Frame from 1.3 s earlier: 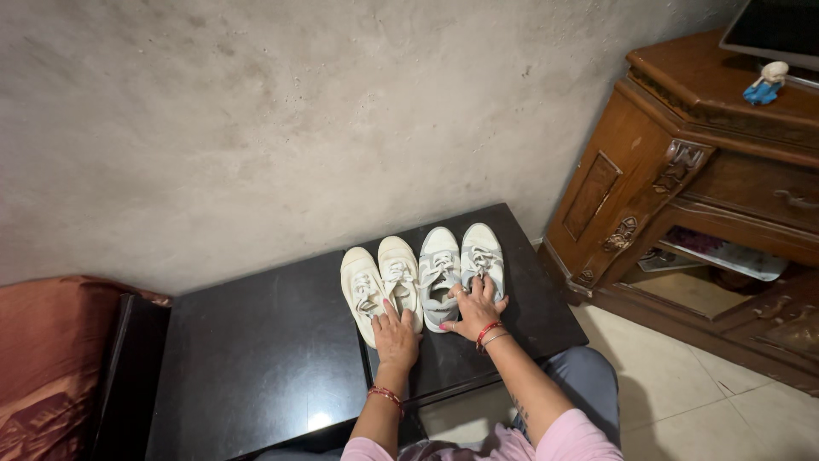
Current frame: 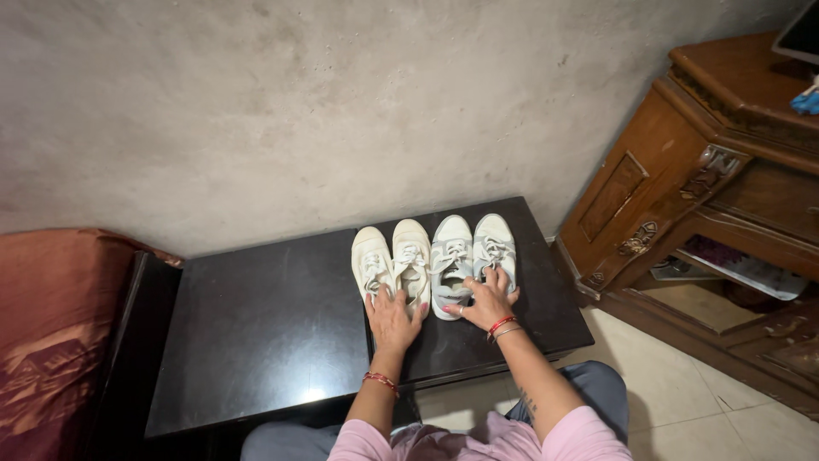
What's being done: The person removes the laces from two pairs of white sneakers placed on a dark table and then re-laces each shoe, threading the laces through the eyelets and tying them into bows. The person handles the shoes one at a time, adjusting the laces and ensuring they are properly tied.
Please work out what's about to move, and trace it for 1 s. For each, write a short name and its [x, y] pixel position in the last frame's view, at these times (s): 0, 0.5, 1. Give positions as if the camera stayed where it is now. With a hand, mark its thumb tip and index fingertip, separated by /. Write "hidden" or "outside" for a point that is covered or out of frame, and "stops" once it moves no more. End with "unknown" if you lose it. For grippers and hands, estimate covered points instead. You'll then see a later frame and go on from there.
left hand: [423, 306]/[403, 294] [423, 315]/[413, 310] [425, 299]/[399, 274]

